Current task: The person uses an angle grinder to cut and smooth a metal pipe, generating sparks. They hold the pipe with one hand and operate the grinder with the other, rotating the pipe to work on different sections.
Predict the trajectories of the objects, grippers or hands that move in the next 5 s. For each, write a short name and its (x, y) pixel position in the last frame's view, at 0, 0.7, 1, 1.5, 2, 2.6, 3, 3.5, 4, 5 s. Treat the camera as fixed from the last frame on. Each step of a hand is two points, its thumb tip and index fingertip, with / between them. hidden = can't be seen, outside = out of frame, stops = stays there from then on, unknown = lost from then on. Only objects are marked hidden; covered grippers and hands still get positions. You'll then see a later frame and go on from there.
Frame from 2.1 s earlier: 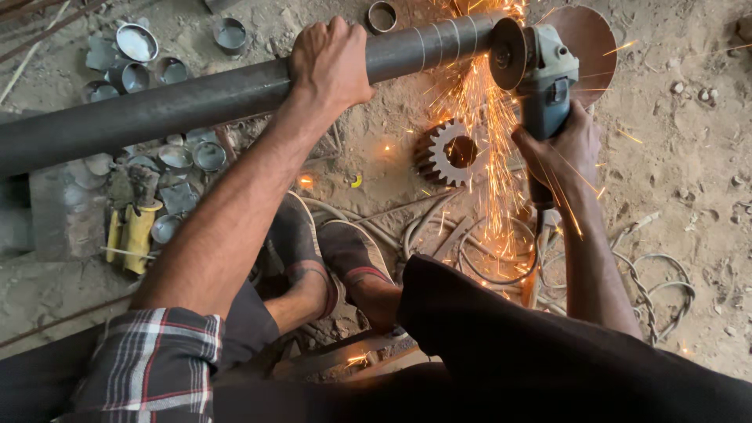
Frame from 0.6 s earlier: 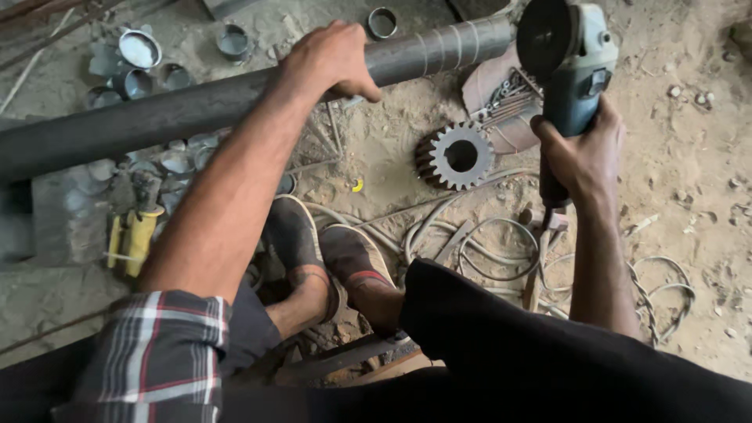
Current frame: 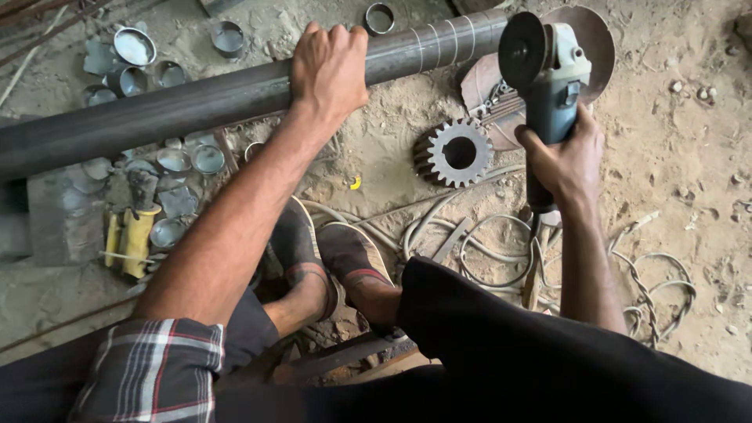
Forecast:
angle grinder: (550, 100) (545, 92) (548, 85) (543, 101) (551, 109) (541, 105) (538, 103) (538, 109) (536, 112) (542, 101)
left hand: (349, 76)/(350, 44) (349, 75)/(348, 36) (348, 71)/(351, 34) (366, 100)/(342, 54) (350, 64)/(355, 42) (363, 98)/(347, 67) (366, 99)/(347, 61) (352, 91)/(341, 55) (361, 92)/(351, 44) (362, 91)/(353, 42)
right hand: (523, 134)/(550, 116) (517, 124)/(546, 112) (518, 117)/(547, 97) (514, 134)/(541, 118) (521, 144)/(547, 125) (512, 141)/(540, 124) (510, 137)/(540, 123) (512, 143)/(539, 125) (510, 144)/(540, 129) (512, 131)/(543, 117)

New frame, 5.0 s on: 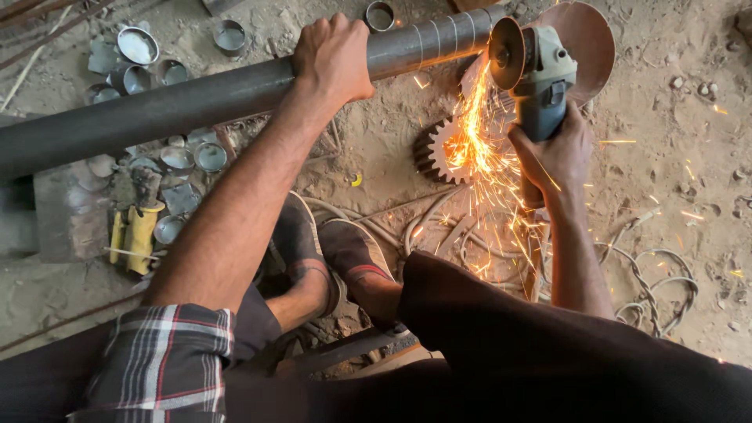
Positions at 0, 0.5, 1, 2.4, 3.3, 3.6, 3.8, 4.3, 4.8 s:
long dark metal pipe: (253, 89) (251, 89) (248, 91) (249, 90) (242, 94) (238, 97) (232, 99) (177, 116) (206, 106)
angle grinder: (542, 98) (544, 93) (544, 90) (544, 92) (549, 97) (552, 153) (549, 176) (550, 175) (532, 152)
left hand: (363, 88)/(354, 39) (360, 86)/(349, 42) (361, 86)/(354, 45) (359, 79)/(356, 42) (357, 81)/(356, 44) (354, 83)/(348, 47) (354, 84)/(347, 50) (303, 108)/(290, 42) (307, 124)/(284, 6)
right hand: (513, 127)/(543, 113) (515, 128)/(542, 113) (517, 122)/(544, 106) (518, 127)/(548, 108) (521, 129)/(539, 125) (595, 149)/(550, 160) (586, 177)/(550, 183) (535, 200)/(527, 183) (528, 167)/(511, 163)

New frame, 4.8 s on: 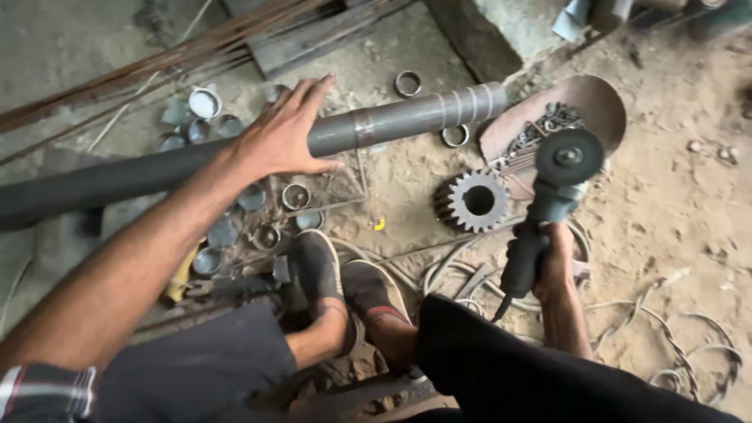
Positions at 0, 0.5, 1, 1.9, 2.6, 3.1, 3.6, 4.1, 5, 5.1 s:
long dark metal pipe: (253, 153) (289, 147) (290, 147) (289, 146) (287, 145) stops
angle grinder: (550, 206) (550, 168) (546, 166) (545, 166) (545, 163) stops
left hand: (338, 171)/(327, 74) (382, 151)/(375, 118) (384, 151)/(372, 117) (384, 150)/(374, 117) (386, 148)/(376, 116) (385, 150)/(376, 112) (389, 150)/(380, 108) (387, 147)/(380, 109) (384, 140)/(383, 102) (382, 139)/(383, 102)
right hand: (547, 220)/(529, 215) (520, 186)/(548, 171) (517, 187)/(562, 170) (519, 191)/(549, 177) (515, 183)/(548, 172) (514, 185)/(546, 177) (516, 182)/(546, 172) stops

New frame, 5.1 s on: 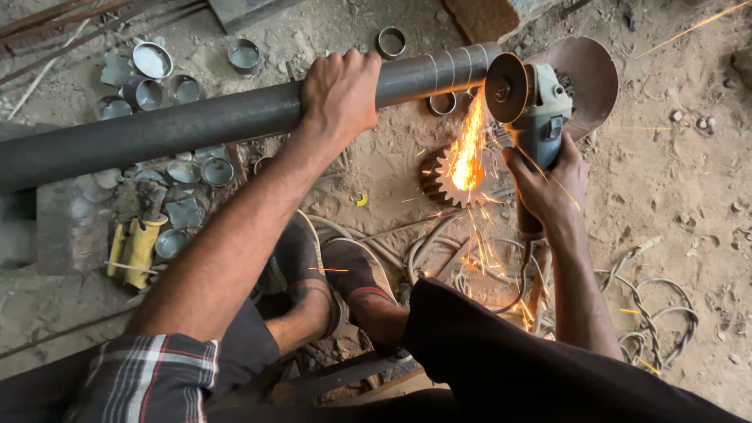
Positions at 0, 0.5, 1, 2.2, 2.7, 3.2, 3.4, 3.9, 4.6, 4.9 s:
left hand: (363, 106)/(364, 64) (382, 116)/(363, 44) (375, 118)/(358, 65) (370, 108)/(362, 56) (365, 112)/(355, 70) (366, 103)/(366, 70) (377, 118)/(363, 70) (365, 120)/(355, 83) (362, 118)/(352, 69) (363, 114)/(355, 70)

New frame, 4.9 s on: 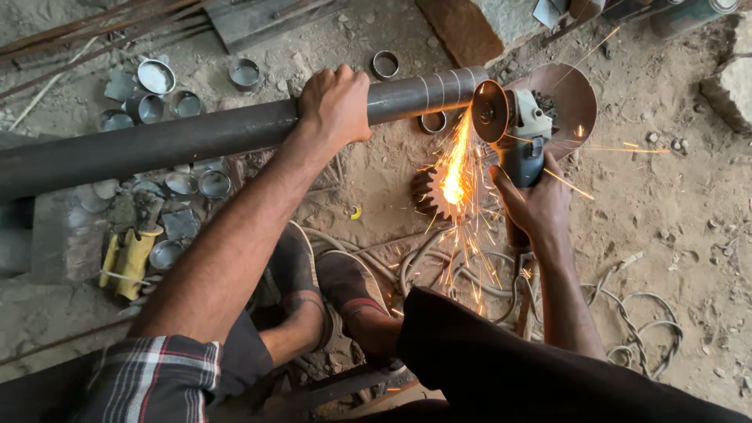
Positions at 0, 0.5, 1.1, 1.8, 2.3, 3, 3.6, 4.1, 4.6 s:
left hand: (357, 131)/(350, 89) (357, 127)/(353, 91) (352, 115)/(355, 92) (361, 133)/(349, 88) (358, 122)/(354, 89) (353, 115)/(355, 83) (365, 129)/(352, 89) (362, 131)/(354, 90) (358, 127)/(355, 88)

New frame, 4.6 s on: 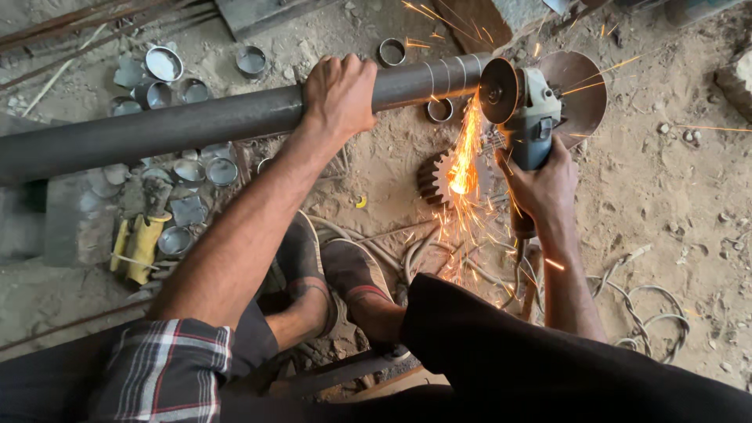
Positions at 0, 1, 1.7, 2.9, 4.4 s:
left hand: (364, 116)/(362, 77) (363, 115)/(355, 77) (374, 119)/(357, 46) (358, 111)/(357, 80) (361, 116)/(353, 75)

